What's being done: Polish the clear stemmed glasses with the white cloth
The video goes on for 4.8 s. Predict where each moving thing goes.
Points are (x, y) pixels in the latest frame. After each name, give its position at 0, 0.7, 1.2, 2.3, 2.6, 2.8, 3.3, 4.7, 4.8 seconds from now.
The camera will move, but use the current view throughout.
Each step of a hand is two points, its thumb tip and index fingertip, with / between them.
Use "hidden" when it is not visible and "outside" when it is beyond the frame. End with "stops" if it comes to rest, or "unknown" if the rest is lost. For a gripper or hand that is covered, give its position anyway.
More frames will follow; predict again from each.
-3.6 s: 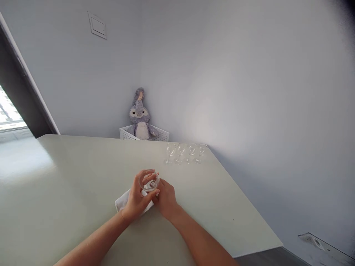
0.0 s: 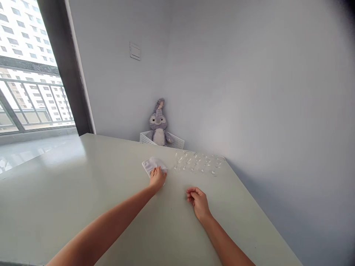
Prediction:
white cloth: (154, 167) (120, 148) hidden (189, 220) (225, 216) (233, 227) (230, 210) stops
clear stemmed glass: (178, 160) (178, 160) (178, 160) (178, 160) (178, 160) (178, 160) (177, 160) (127, 149) (127, 149)
left hand: (165, 172)/(161, 167) (129, 154)/(128, 152) unknown
right hand: (190, 192)/(188, 191) (190, 196)/(187, 197) (187, 197)/(184, 198) (191, 215)/(185, 209) (225, 211)/(218, 209) (229, 217)/(224, 219) (188, 187)/(184, 188) stops

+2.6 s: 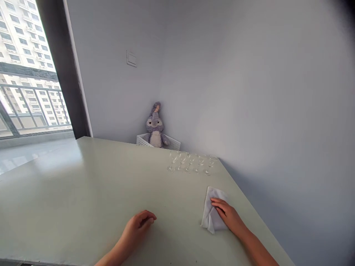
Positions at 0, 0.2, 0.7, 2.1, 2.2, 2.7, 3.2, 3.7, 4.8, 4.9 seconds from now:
white cloth: (214, 210) (221, 219) (216, 202) stops
clear stemmed glass: (172, 161) (172, 161) (171, 161) (123, 151) stops
clear stemmed glass: (181, 161) (181, 161) (181, 161) (181, 161) (181, 161) (163, 161) (118, 158) stops
clear stemmed glass: (190, 162) (190, 162) (190, 162) (190, 162) (190, 162) (190, 162) (190, 162) (190, 163) (127, 170) (120, 170)
left hand: (152, 218)/(155, 221) (154, 199)/(156, 198) (176, 166)/(171, 160) (167, 167)/(166, 161) (177, 167)/(174, 160) (164, 165)/(164, 164) (124, 162)/(122, 161) (117, 164)/(108, 160) (133, 173)/(131, 172) (126, 172)/(123, 172)
right hand: (216, 207)/(210, 206) (219, 212)/(215, 214) (182, 185)/(178, 186) (182, 187)/(178, 188) (183, 187)/(179, 188) (182, 187)/(179, 188) (182, 187)/(179, 189) (187, 169)/(190, 165) (184, 173)/(185, 169) (192, 172)/(194, 169)

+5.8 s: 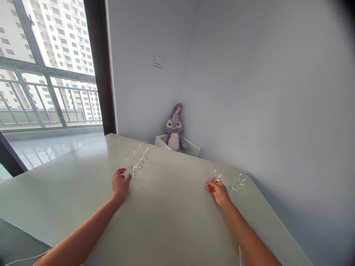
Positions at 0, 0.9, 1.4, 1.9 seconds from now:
clear stemmed glass: (215, 180) (170, 180) (129, 179) (124, 176)
clear stemmed glass: (239, 183) (241, 181) (217, 182) (171, 193)
left hand: (132, 174)/(129, 170) (173, 185)/(172, 181) (134, 180)/(133, 177) (116, 183)/(112, 176)
right hand: (209, 182)/(212, 179) (233, 183)/(239, 183) (211, 183)/(212, 181) (167, 197)/(165, 195)

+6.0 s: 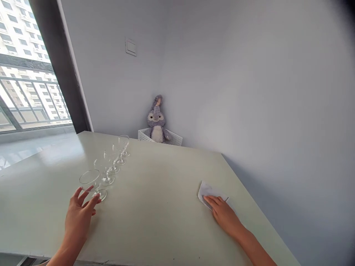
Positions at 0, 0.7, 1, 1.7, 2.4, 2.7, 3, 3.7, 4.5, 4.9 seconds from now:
white cloth: (211, 197) (206, 204) (192, 192) (169, 171) (175, 183) (179, 182) (175, 184) (178, 182) (186, 169) (176, 170)
clear stemmed glass: (93, 185) (88, 191) (115, 186) (164, 173) (171, 176) (175, 174) (170, 181) (171, 178) (167, 171) (169, 176)
left hand: (101, 194)/(84, 185) (101, 191)/(97, 190) (125, 186)/(121, 182) (162, 175)/(164, 167) (171, 183)/(171, 173) (171, 180)/(171, 168) (169, 181)/(165, 188) (170, 180)/(168, 183) (166, 173)/(159, 179) (167, 180)/(164, 186)
right hand: (215, 207)/(205, 199) (212, 190)/(210, 190) unknown

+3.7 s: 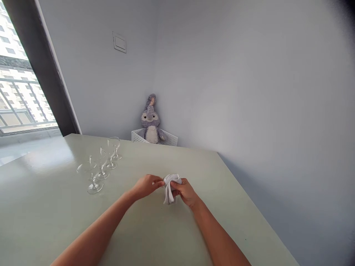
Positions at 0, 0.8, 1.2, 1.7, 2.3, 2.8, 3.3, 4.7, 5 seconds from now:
white cloth: (172, 186) (181, 171) (169, 172) (175, 170) (171, 177) (175, 178) (173, 180) (159, 210) (159, 210)
clear stemmed glass: (165, 182) (160, 175) (162, 180) (172, 176) (168, 172) (166, 178) (164, 178) (203, 158) (204, 159)
left hand: (164, 184)/(162, 187) (158, 177)/(152, 184) (160, 184)/(157, 190) (166, 183)/(167, 172) (166, 181)/(164, 168) (167, 179)/(162, 168) (170, 183)/(163, 171) (157, 184)/(160, 172) (157, 184)/(160, 173)
right hand: (171, 182)/(167, 185) (183, 176)/(181, 177) (166, 186)/(161, 177) (183, 170)/(177, 170) (167, 183)/(165, 179) (182, 173)/(177, 179) (173, 182)/(170, 173) (200, 160)/(200, 160) (201, 162)/(200, 164)

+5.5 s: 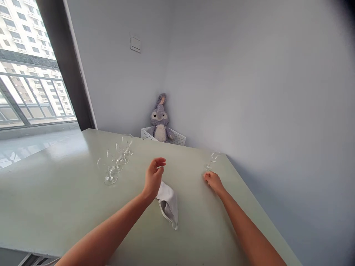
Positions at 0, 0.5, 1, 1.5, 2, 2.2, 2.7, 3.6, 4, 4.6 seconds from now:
white cloth: (168, 203) (163, 198) (168, 195) (192, 188) (171, 186) (174, 183) (179, 195) (179, 189) (185, 183) (176, 167)
clear stemmed glass: (107, 170) (107, 170) (108, 172) (160, 166) (169, 179) (171, 178) (170, 187) (176, 181) (169, 184) (172, 178)
left hand: (161, 169)/(163, 162) (109, 178)/(85, 175) (116, 171)/(107, 167) (163, 172)/(157, 157) (164, 182)/(170, 169) (166, 180)/(172, 169) (171, 187)/(174, 191) (173, 184)/(173, 181) (168, 184)/(166, 192) (172, 184)/(171, 184)
right hand: (205, 176)/(204, 177) (168, 202)/(163, 191) (176, 185)/(175, 189) (201, 175)/(195, 173) (169, 188)/(168, 186) (171, 180)/(171, 186) (179, 194)/(176, 196) (181, 188)/(177, 189) (189, 190)/(184, 188) (176, 170)/(173, 173)

